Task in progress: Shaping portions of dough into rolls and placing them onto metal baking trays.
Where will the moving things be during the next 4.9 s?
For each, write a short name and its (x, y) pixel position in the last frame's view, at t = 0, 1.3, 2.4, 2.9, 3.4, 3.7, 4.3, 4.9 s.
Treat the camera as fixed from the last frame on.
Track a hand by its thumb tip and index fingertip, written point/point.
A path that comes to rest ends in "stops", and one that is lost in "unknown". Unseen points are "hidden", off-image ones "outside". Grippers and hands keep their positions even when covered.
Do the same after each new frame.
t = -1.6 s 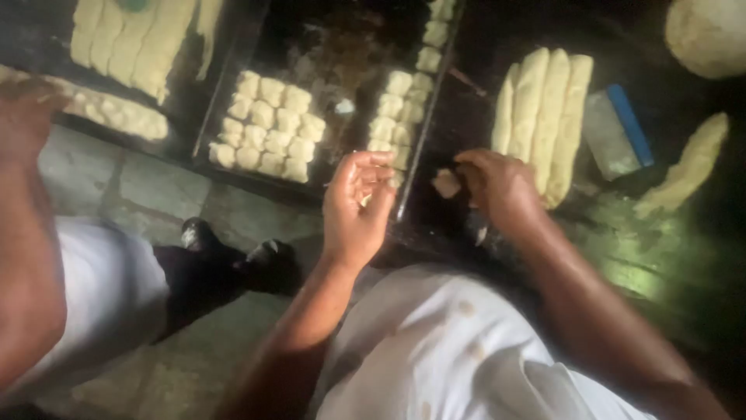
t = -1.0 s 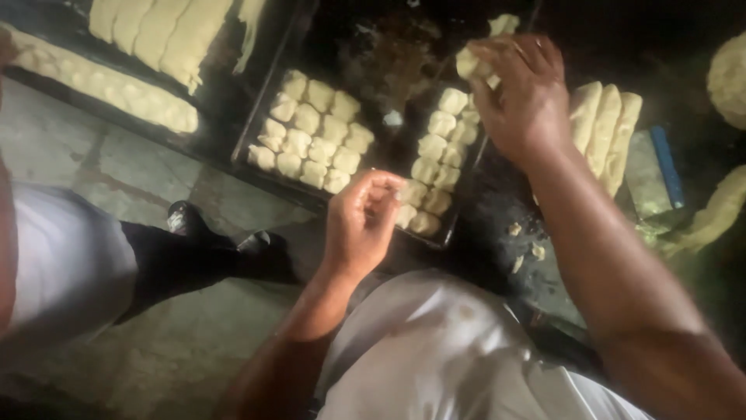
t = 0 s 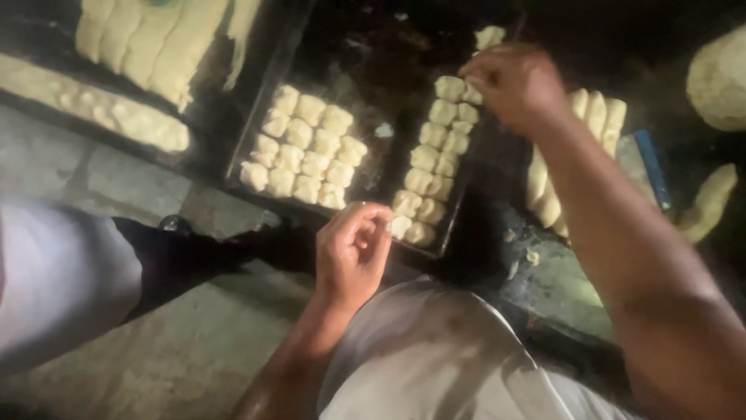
blue-handled dough scraper: (643, 169) (643, 169) (643, 169) (643, 169) (643, 169) (643, 169) (643, 169) (627, 131)
long dough strip: (612, 126) (660, 318) (648, 306) (659, 300) (657, 293) (653, 290) (616, 290) (616, 290)
left hand: (389, 223)/(387, 211) (620, 285)/(601, 290) (591, 278)/(573, 282) (580, 274)/(566, 274) (563, 263)/(549, 260) (546, 258)/(540, 248) (560, 222)/(574, 205) (486, 271)/(491, 226)
right hand: (470, 80)/(466, 69) (740, 348)/(736, 348) (643, 316)/(650, 300) (612, 306)/(615, 290) (578, 290)/(589, 266) (533, 292)/(550, 265) (507, 291)/(503, 257) (597, 166)/(658, 127)

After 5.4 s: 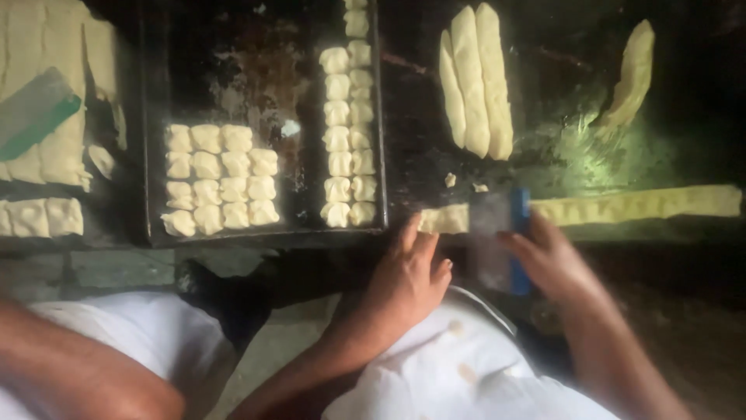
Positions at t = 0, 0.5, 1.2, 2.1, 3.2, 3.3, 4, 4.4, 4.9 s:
blue-handled dough scraper: (499, 241) (526, 233) (624, 214) outside (541, 108) stops
small dough portion: hidden (441, 215) (441, 215) (441, 215) (476, 223) (463, 216) (407, 218) (442, 213) (490, 215)
left hand: (446, 263)/(430, 229) (445, 263)/(428, 222) (427, 237)/(420, 222) (425, 224)/(416, 223) (475, 229)/(458, 199) (464, 231)/(450, 208) (410, 222)/(408, 209) (443, 217)/(441, 204) (493, 217)/(502, 201)
right hand: (503, 237)/(519, 211) (532, 236)/(540, 206) (626, 208)/(641, 199) (734, 210)/outside (501, 219)/(506, 203) (484, 243)/(483, 222) (466, 201)/(461, 197) (599, 136)/(600, 135) (525, 226)/(512, 213)

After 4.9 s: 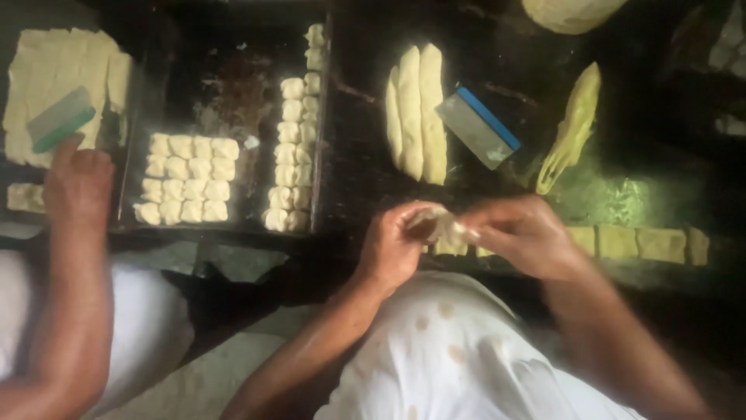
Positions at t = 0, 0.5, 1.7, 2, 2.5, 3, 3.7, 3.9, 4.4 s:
small dough portion: (434, 224) (437, 213) (438, 216) (420, 223) (422, 217) (407, 215) (381, 201) (380, 205) (291, 51)
left hand: (433, 226)/(442, 211) (440, 220)/(450, 215) (447, 232)/(453, 212) (422, 230)/(425, 210) (420, 227)/(422, 209) (407, 223)/(417, 212) (323, 220)/(298, 177) (286, 234)/(264, 199) (261, 237)/(250, 212)
right hand: (465, 235)/(456, 224) (447, 233)/(454, 210) (487, 228)/(473, 217) (541, 169)/(540, 156) (474, 225)/(459, 211) (420, 252)/(424, 240) (390, 189)/(387, 181) (381, 210)/(386, 173) (302, 56)/(291, 28)

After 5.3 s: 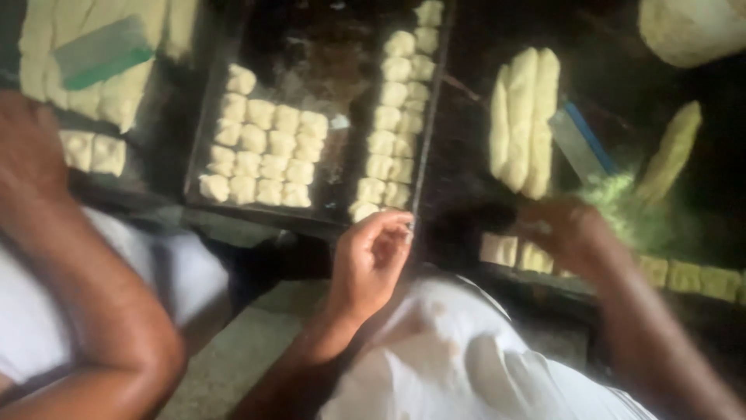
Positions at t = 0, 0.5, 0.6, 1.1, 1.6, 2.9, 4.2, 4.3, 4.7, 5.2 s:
small dough portion: (499, 250) (463, 246) (458, 240) (457, 219) (472, 221) (488, 217) (426, 70) outside (414, 21) (396, 6)
left hand: (406, 235)/(405, 215) (473, 249)/(477, 244) (466, 241)/(470, 239) (463, 221)/(472, 212) (495, 246)/(498, 228) (486, 228)/(498, 204) (362, 238)/(356, 212) (355, 239)/(354, 217) (340, 238)/(336, 221) (362, 232)/(360, 217)
right hand: (523, 230)/(527, 220) (573, 215)/(567, 211) (614, 198)/(618, 189) (585, 208)/(579, 203) (489, 224)/(489, 202) (495, 256)/(506, 234) (443, 82)/(448, 50) (429, 13)/outside (430, 0)/outside (522, 74)/(524, 76)

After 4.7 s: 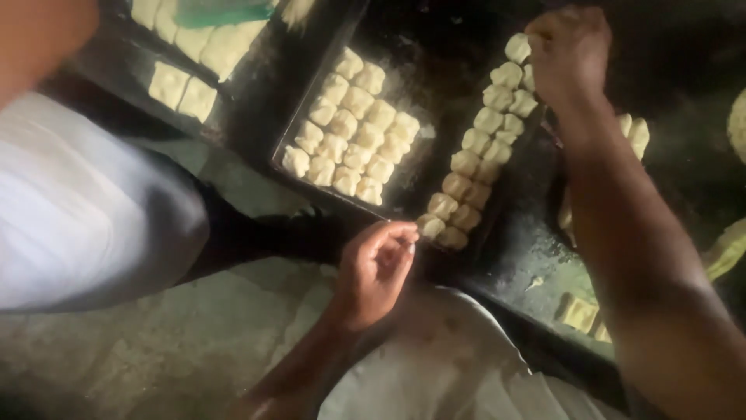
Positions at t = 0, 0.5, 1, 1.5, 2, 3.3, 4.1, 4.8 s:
small dough portion: (519, 48) (523, 27) stops
small dough portion: (577, 313) (577, 313) (575, 296) (564, 262) (581, 269) (619, 301) (496, 221) (473, 212)
left hand: (411, 245)/(410, 227) (437, 245)/(438, 230) (552, 307)/(551, 274) (539, 266)/(535, 260) (539, 256)/(547, 251) (600, 310)/(610, 264) (471, 244)/(463, 191) (394, 205)/(398, 208)
right hand: (538, 32)/(536, 30) (621, 130)/(620, 132) (567, 304)/(568, 296) (676, 254)/(675, 250) (598, 297)/(590, 282) (575, 274)/(584, 257) (503, 216)/(495, 206) (520, 195)/(512, 197)

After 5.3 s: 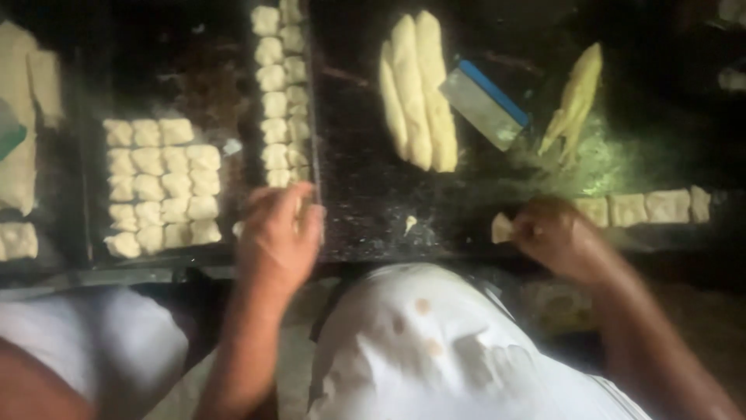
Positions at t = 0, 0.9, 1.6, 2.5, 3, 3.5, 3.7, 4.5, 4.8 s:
small dough portion: (504, 229) (392, 207) (408, 210) (458, 212) (400, 207) (375, 202) (373, 194) (385, 214) (390, 205)
left hand: (317, 208)/(308, 187) (388, 214)/(388, 197) (410, 218)/(420, 211) (449, 223)/(456, 205) (412, 212)/(408, 189) (388, 201)/(385, 179) (384, 208)/(387, 179) (371, 203)/(354, 162) (309, 217)/(307, 195)
right hand: (515, 241)/(519, 232) (552, 144)/(546, 142) (418, 213)/(423, 194) (471, 208)/(468, 193) (504, 168)/(502, 151) (459, 216)/(448, 197) (420, 229)/(400, 195) (401, 195)/(397, 179) (410, 176)/(410, 165)

